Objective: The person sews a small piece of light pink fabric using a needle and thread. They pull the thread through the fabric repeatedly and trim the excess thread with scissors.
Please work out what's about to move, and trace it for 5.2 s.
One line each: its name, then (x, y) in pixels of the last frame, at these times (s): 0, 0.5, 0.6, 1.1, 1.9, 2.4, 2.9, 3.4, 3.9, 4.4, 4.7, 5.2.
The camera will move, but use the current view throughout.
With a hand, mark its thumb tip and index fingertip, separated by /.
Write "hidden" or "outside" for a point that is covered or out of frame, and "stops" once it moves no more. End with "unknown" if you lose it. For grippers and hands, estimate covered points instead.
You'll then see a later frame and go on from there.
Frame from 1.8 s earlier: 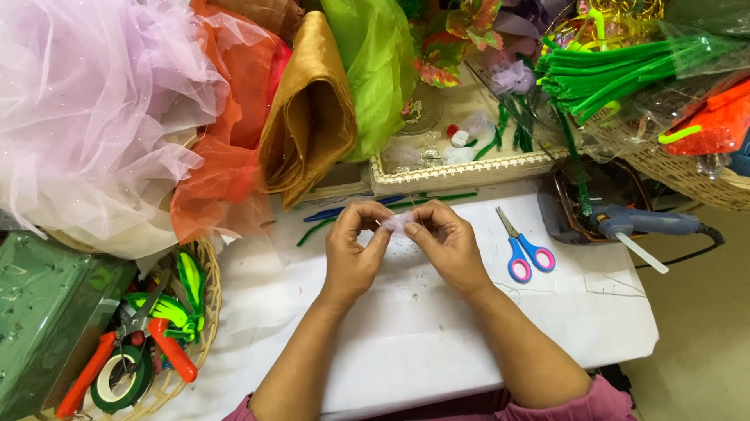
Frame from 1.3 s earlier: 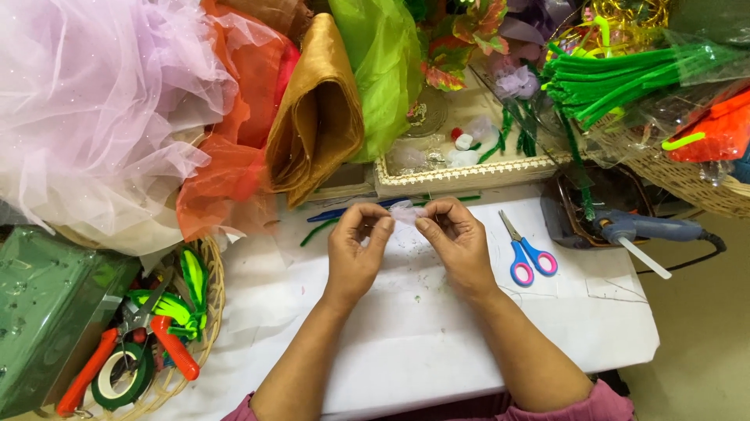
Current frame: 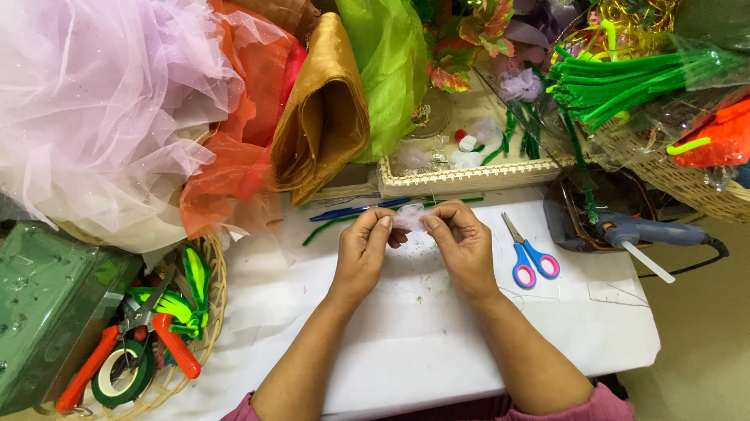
sewing needle with thread: (432, 202) (435, 203) (437, 204) (435, 208) (435, 210) (423, 204) (448, 204) (470, 198) hidden hidden hidden hidden
left hand: (388, 217)/(402, 224) (397, 219)/(404, 222) (393, 217)/(402, 221) (386, 215)/(394, 217) (395, 220)/(400, 233) (386, 215)/(391, 220) (387, 214)/(389, 220) (387, 215)/(387, 219) (385, 218)/(384, 217) (399, 227)/(397, 228) (388, 218)/(388, 219) (391, 220)/(387, 220)
right hand: (428, 217)/(426, 221) (429, 216)/(422, 221) (432, 213)/(425, 219) (442, 211)/(437, 209) (444, 206)/(437, 206) (425, 222)/(419, 220) (459, 200)/(451, 202) (478, 193)/(472, 196) (493, 189)/(482, 178) (426, 220)/(422, 215) (450, 205)/(447, 195) (439, 210)/(438, 210)

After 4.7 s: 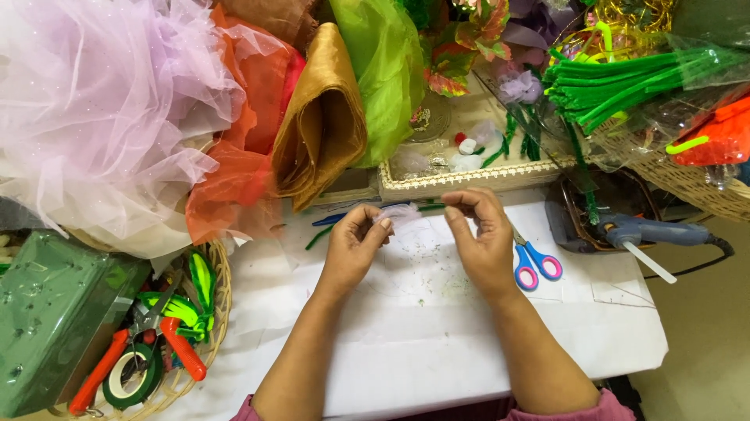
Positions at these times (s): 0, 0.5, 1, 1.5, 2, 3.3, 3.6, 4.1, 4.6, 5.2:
small light pink fabric piece: (398, 214) (399, 215) (408, 225) (413, 221) (410, 221) (416, 232) (418, 235) (416, 234) (409, 231) (412, 228)
left hand: (388, 221)/(388, 223) (390, 223)/(387, 224) (399, 233)/(397, 224) (398, 227)/(392, 223) (391, 224)/(391, 225) (395, 232)/(394, 232) (400, 235)/(399, 235) (404, 237)/(400, 240) (397, 232)/(396, 238) (394, 227)/(394, 234)
right hand: (447, 208)/(444, 198) (437, 213)/(435, 213) (428, 223)/(426, 210) (426, 220)/(429, 212) (430, 219)/(432, 214) (427, 218)/(421, 218) (426, 220)/(424, 227) (425, 224)/(423, 228) (416, 231)/(421, 225) (426, 222)/(424, 216)

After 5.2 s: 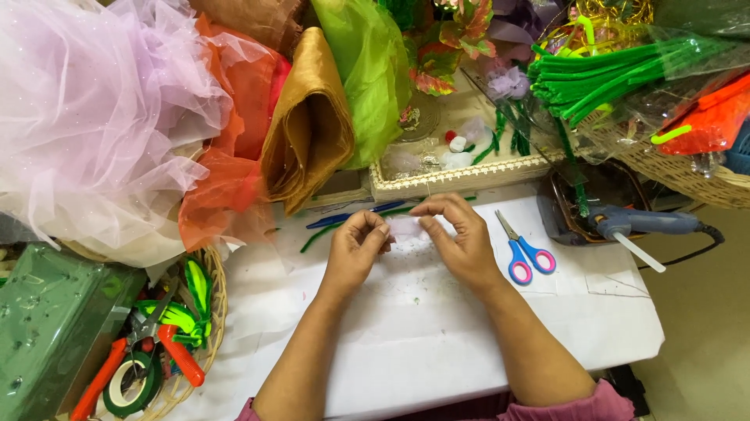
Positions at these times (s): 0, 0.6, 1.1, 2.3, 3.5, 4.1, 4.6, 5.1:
small light pink fabric piece: (403, 227) (401, 226) (392, 213) (400, 211) (393, 211) (401, 230) (401, 237) (398, 229)
left hand: (386, 227)/(386, 234) (380, 222)/(381, 229) (372, 216)/(372, 221) (389, 223)/(382, 210) (382, 219)/(377, 215) (389, 222)/(395, 207) (390, 224)/(396, 230) (389, 222)/(393, 231)
right hand: (417, 221)/(414, 215) (425, 212)/(418, 214) (415, 220)/(411, 220) (417, 215)/(411, 226) (422, 214)/(423, 206) (416, 216)/(414, 221) (417, 219)/(416, 224) (404, 232)/(410, 230)

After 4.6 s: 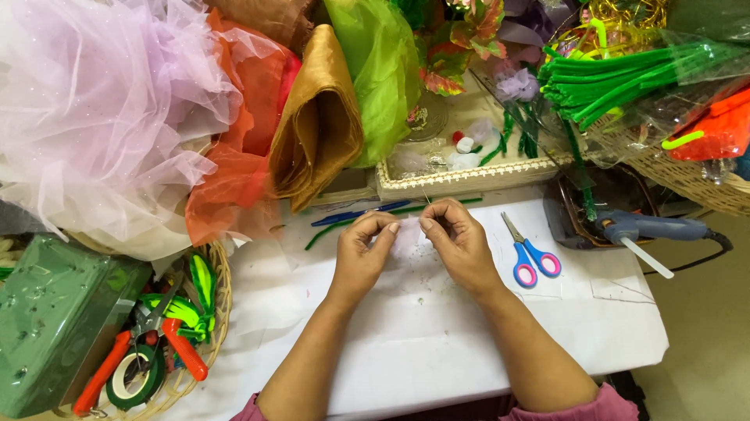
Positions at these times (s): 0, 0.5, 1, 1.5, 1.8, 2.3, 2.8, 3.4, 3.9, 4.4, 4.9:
small light pink fabric piece: (407, 236) (404, 228) (402, 227) (405, 224) (408, 221) (407, 221) (410, 221) (408, 215) (418, 217) (416, 218) (404, 216)
left hand: (396, 224)/(401, 229) (395, 221)/(398, 231) (384, 215)/(394, 218) (390, 221)/(391, 226) (400, 225)/(394, 227) (393, 220)/(391, 224) (402, 226)/(393, 222) (396, 228)/(392, 212) (392, 226)/(391, 212) (397, 225)/(396, 220) (384, 217)/(387, 218)
right hand: (423, 218)/(422, 224) (410, 231)/(416, 230) (418, 221)/(415, 229) (419, 221)/(416, 230) (410, 232)/(414, 233) (417, 225)/(418, 229) (418, 228)/(420, 230) (432, 212)/(428, 209) (438, 204)/(433, 208) (434, 206)/(429, 208) (420, 222)/(424, 210)

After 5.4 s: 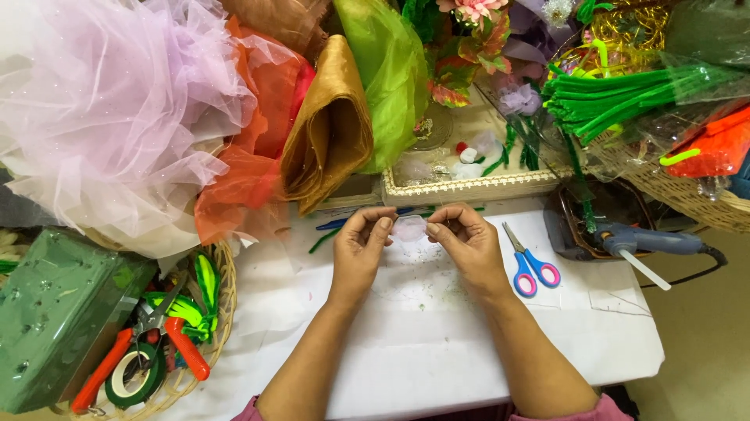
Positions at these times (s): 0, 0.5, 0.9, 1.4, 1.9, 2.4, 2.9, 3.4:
small light pink fabric piece: (409, 228) (415, 231) (412, 227) (420, 222) (420, 223) (422, 227) (418, 244) (418, 258)
sewing needle with thread: hidden hidden hidden hidden (444, 213) (445, 214) (430, 242) (432, 253)
left hand: (387, 217)/(393, 212) (402, 229)/(395, 211) (397, 225)/(395, 210) (408, 235)/(402, 223) (405, 231)/(400, 231) (410, 237)/(405, 233) (414, 238)/(426, 226) (417, 248)/(418, 243)
right hand: (429, 225)/(432, 221) (432, 223)/(434, 219) (436, 221)/(434, 214) (436, 223)/(439, 222) (451, 210)/(451, 210) (452, 210)/(452, 211) (428, 229)/(426, 229) (425, 233)/(424, 231)

